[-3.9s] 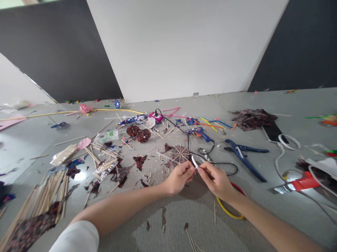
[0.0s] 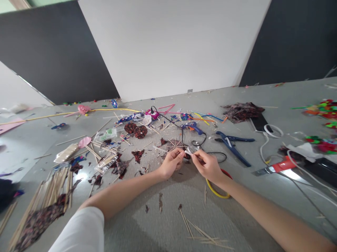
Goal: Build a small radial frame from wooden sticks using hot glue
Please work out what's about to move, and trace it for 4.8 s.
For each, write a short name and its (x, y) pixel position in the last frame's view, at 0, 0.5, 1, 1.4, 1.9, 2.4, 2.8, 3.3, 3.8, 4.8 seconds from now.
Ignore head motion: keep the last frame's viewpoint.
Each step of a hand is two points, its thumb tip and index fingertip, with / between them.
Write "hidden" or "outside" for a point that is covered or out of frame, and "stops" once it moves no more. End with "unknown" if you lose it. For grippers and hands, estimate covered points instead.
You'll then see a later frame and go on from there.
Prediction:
left hand: (185, 152)/(183, 157) (185, 154)/(188, 149) (185, 154)/(187, 152) (185, 154)/(187, 152) (186, 154)/(183, 156) (186, 154)/(183, 157) (186, 154)/(184, 159) (185, 152)/(183, 157) (185, 153)/(182, 155) (186, 156)/(186, 164)

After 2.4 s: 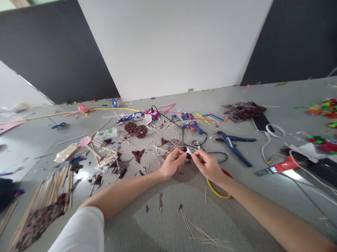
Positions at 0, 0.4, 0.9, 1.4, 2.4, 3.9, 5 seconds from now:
left hand: (187, 154)/(183, 157) (187, 154)/(184, 159) (186, 152)/(184, 157) (186, 153)/(183, 155) (187, 156)/(187, 164) (188, 156)/(185, 165) (187, 154)/(187, 155)

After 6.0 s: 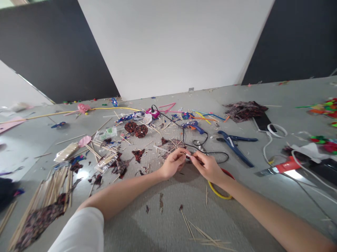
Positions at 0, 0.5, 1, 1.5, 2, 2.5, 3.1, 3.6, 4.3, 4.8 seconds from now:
short wooden stick with taped tip: (186, 156) (186, 156) (186, 157) (187, 158) (187, 158) (187, 158) (187, 158) (187, 159) (189, 163) (188, 166)
left hand: (188, 156)/(188, 155) (188, 155)/(184, 157) (189, 156)/(185, 158) (187, 155)/(186, 163) (191, 157)/(187, 159) (188, 156)/(186, 162) (189, 155)/(187, 164) (188, 156)/(187, 164) (192, 162)/(187, 172) (191, 166)/(182, 175)
right hand: (190, 158)/(193, 162) (191, 158)/(193, 163) (191, 158)/(193, 162) (191, 159)/(190, 162) (191, 158)/(193, 163) (191, 159)/(192, 163) (191, 159)/(192, 164) (191, 160)/(192, 164) (190, 166)/(192, 170) (188, 170)/(193, 176)

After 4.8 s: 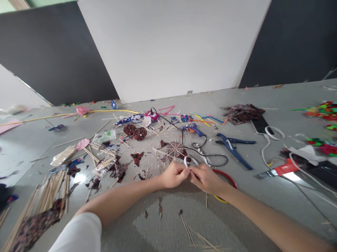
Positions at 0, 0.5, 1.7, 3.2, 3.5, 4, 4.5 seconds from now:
white tape roll: (191, 162) (188, 164) (221, 137) (213, 140) stops
short wooden stick with taped tip: (187, 169) (187, 167) (183, 164) (185, 161) (186, 159) stops
left hand: (190, 169)/(182, 179) (191, 169)/(182, 177) (187, 161)/(177, 169) (187, 159)/(190, 164) (188, 159)/(187, 162) (188, 158)/(184, 159) (186, 157)/(183, 159)
right hand: (188, 173)/(192, 179) (185, 171)/(195, 178) (218, 138)/(218, 147) (206, 144)/(209, 151) stops

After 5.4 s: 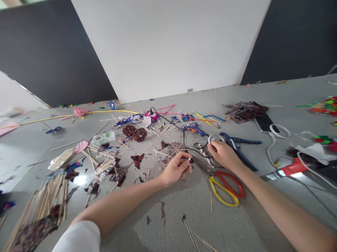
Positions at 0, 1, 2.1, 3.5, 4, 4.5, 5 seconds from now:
right hand: (208, 146)/(212, 152) (196, 163)/(191, 161) (194, 164)/(194, 162) (194, 163)/(195, 167) (195, 164)/(194, 166) (195, 164)/(194, 165) (196, 164)/(188, 161)

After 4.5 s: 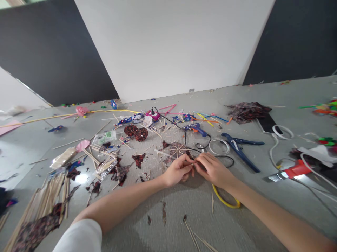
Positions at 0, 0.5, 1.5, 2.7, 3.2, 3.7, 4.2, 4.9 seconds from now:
short wooden stick with taped tip: (192, 163) (191, 162) (191, 160) (182, 151) (185, 153) (198, 174) (194, 169) (182, 154)
blue hot glue gun: (195, 128) (195, 128) (195, 128) (211, 122) (218, 143) (214, 142) (209, 142) (209, 142)
radial stick frame with patterned fabric: (177, 150) (177, 150) (177, 150) (177, 150) (177, 150) (177, 150) (176, 151) (187, 144)
left hand: (195, 166)/(192, 165) (193, 164)/(190, 163) (192, 161)/(192, 161) (184, 153)/(184, 151) (186, 154)/(186, 158) (196, 177)/(200, 176) (192, 171)/(196, 173) (182, 154)/(184, 159)
right hand: (196, 164)/(196, 165) (197, 164)/(190, 161) (197, 164)/(192, 164) (207, 128)/(212, 125) (211, 150)/(220, 151) (213, 147)/(222, 140) (184, 158)/(183, 155) (192, 146)/(193, 148)

